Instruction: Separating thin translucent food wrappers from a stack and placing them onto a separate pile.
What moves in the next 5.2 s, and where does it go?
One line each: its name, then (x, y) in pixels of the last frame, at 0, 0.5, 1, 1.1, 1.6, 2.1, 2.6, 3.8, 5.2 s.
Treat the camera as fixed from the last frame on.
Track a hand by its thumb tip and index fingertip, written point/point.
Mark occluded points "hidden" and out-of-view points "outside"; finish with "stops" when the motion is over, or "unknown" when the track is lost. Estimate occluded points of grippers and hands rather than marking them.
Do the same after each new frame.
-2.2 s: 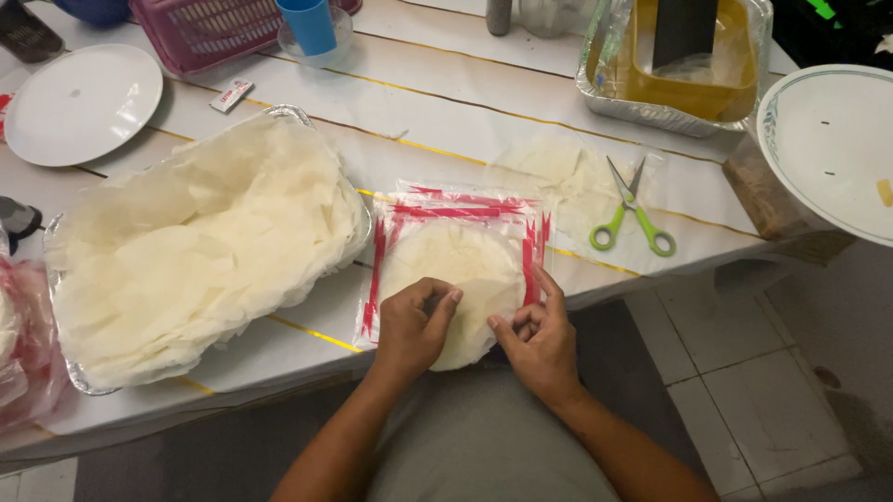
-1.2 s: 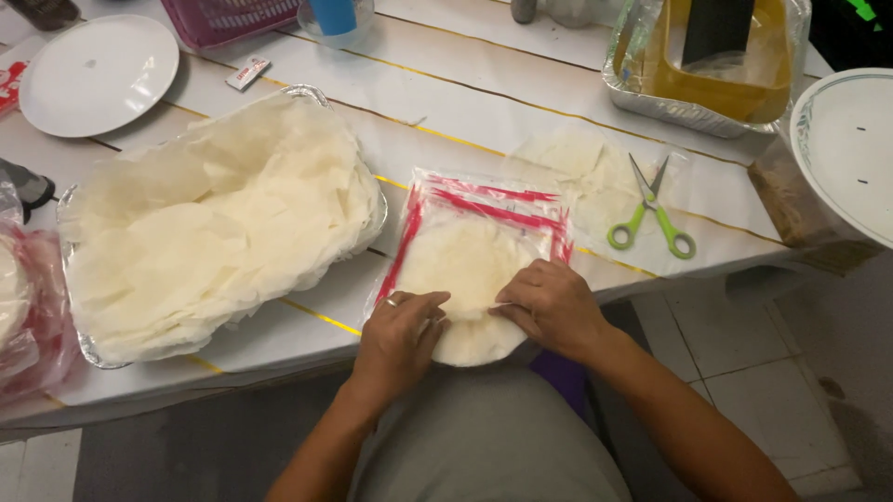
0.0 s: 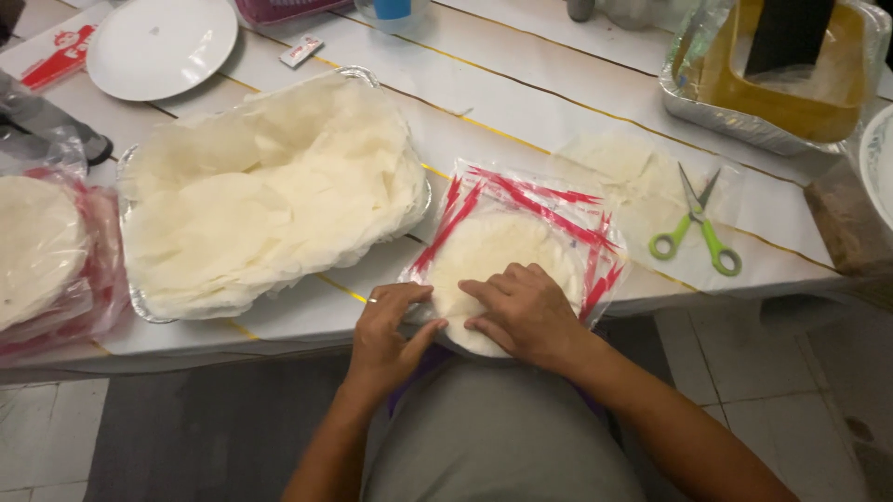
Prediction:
left hand: (443, 321)/(432, 286) (440, 330)/(430, 293) (438, 330)/(423, 295) (437, 331)/(420, 295) (450, 335)/(436, 312) (233, 357)/(234, 345) outside outside unknown
right hand: (465, 323)/(464, 287) (460, 313)/(463, 311) (455, 305)/(459, 308) (459, 302)/(459, 305) (459, 295)/(464, 297) (459, 315)/(461, 305) stops

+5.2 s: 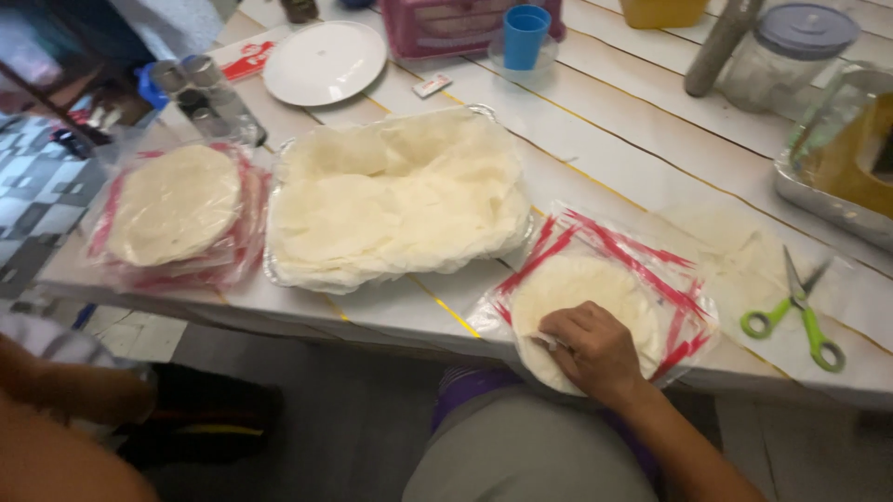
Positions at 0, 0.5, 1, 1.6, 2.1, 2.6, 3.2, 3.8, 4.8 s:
right hand: (540, 335)/(544, 330) (544, 327)/(550, 323) (547, 328)/(544, 323) (559, 311)/(556, 315) (541, 324)/(543, 314) (552, 317)/(550, 320) (555, 316)/(556, 318) (564, 310)/(562, 308) (569, 312)/(562, 307)

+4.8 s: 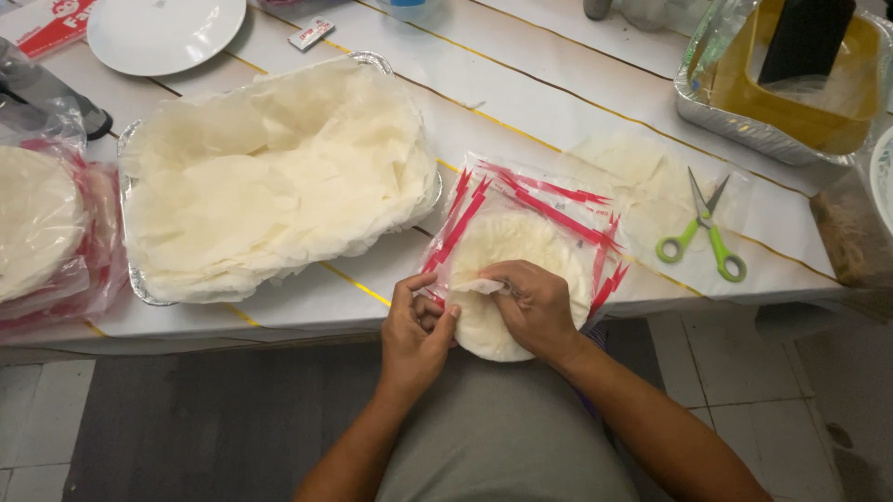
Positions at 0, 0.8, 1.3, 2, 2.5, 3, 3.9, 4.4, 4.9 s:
thin translucent round wrapper: (511, 262) (510, 266) (513, 266) (514, 260) (513, 264) (522, 269) (528, 260) stops
left hand: (452, 309)/(431, 275) (458, 307)/(451, 295) (456, 306)/(455, 313) (454, 311)/(451, 325) (477, 297)/(492, 249) (469, 285)/(477, 290) (490, 282)/(497, 270) (507, 299)/(522, 275) (517, 299)/(528, 290)
right hand: (486, 282)/(478, 278) (480, 291)/(478, 286) (474, 288)/(473, 287) (494, 275)/(489, 270) (498, 299)/(493, 271) (536, 313)/(538, 294) (547, 301)/(554, 276) (545, 313)/(552, 283) (563, 306)/(568, 293)

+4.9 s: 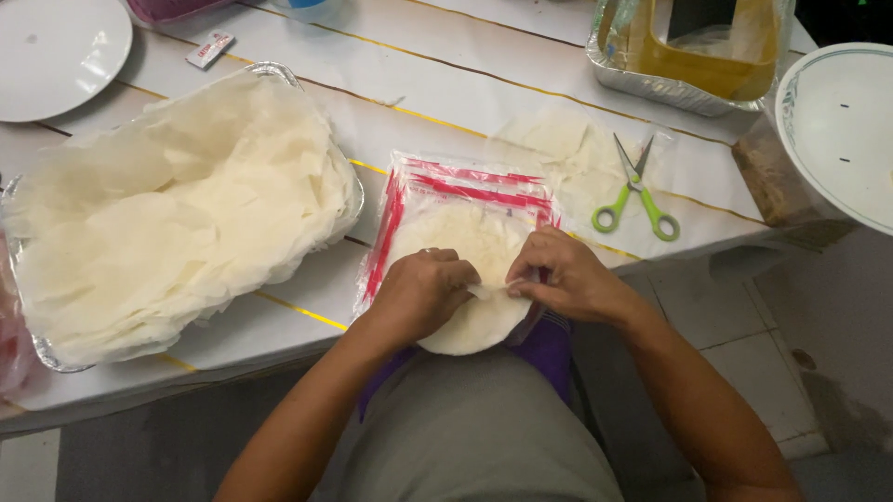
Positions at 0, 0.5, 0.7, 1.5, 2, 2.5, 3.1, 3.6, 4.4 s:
thin translucent round wrapper: (470, 254) (470, 252) (469, 253) (478, 255) (480, 251) (474, 243) (473, 234) (476, 235) (473, 226)
left hand: (463, 294)/(471, 283) (462, 271)/(465, 258) (464, 267)/(464, 256) (478, 273)/(477, 264) (471, 258)/(470, 249) (462, 243)/(460, 236) (454, 222)/(452, 217) (460, 226)/(462, 215) (445, 209)/(446, 200)
right hand: (506, 294)/(510, 280) (496, 280)/(499, 265) (499, 274)/(503, 264) (481, 339)/(482, 321) (473, 335)/(473, 307) (464, 324)/(468, 284) (465, 323)/(470, 285) (457, 317)/(463, 276) (457, 316)/(463, 276)

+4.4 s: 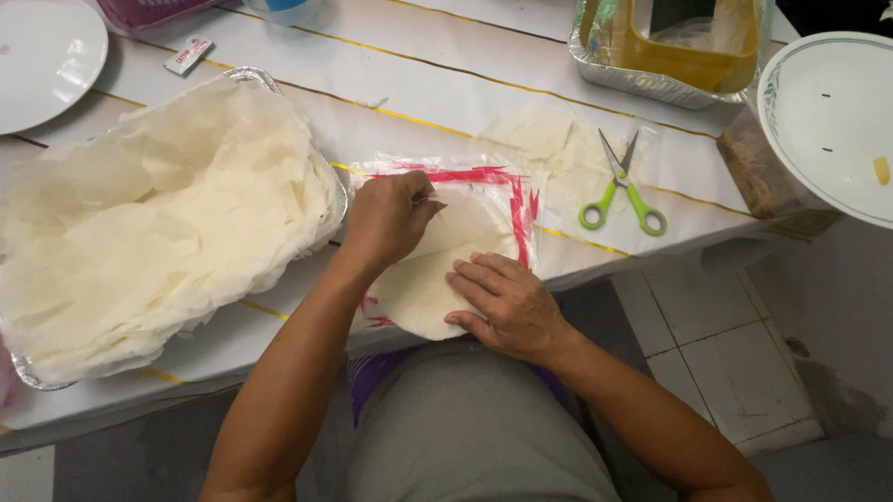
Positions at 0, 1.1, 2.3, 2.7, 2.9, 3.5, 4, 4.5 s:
thin translucent round wrapper: (458, 226) (449, 235) (438, 243) (434, 241) (443, 241) (453, 229) (448, 228) (462, 236)
left hand: (429, 210)/(429, 201) (445, 239)/(455, 228) (404, 267)/(413, 269) (392, 265)/(385, 249) (422, 302)/(421, 299) (429, 304)/(428, 297) (426, 296)/(423, 286) (421, 285)/(415, 268)
right hand: (443, 317)/(449, 277) (438, 264)/(453, 189) (449, 277)/(444, 228) (445, 256)/(438, 241) (444, 241)/(437, 233) (462, 208)/(463, 207) (434, 238)/(421, 197) (438, 209)/(442, 200)

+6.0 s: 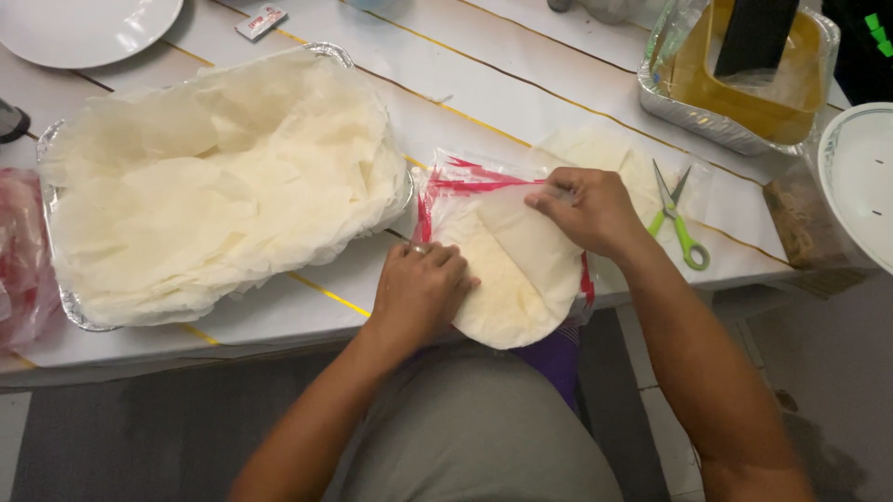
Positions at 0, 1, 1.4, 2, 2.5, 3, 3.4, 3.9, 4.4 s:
thin translucent round wrapper: (530, 241) (532, 225) (547, 225) (569, 232) (588, 232) (604, 229) (633, 224) (638, 269) (523, 270)
left hand: (470, 281)/(464, 268) (485, 266)/(481, 246) (484, 265)/(482, 243) (481, 266)/(481, 245) (482, 265)/(482, 243) (483, 265)/(471, 255) (481, 264)/(471, 254) (539, 272)/(539, 192) (501, 214)/(494, 213)
right hand: (537, 200)/(544, 200) (537, 179)/(549, 178) (568, 177)/(577, 183) (603, 194)/(610, 203) (629, 194)/(637, 202) (654, 194)/(657, 209) (693, 186)/(698, 202) (638, 237)/(629, 236) (568, 210)/(568, 208)

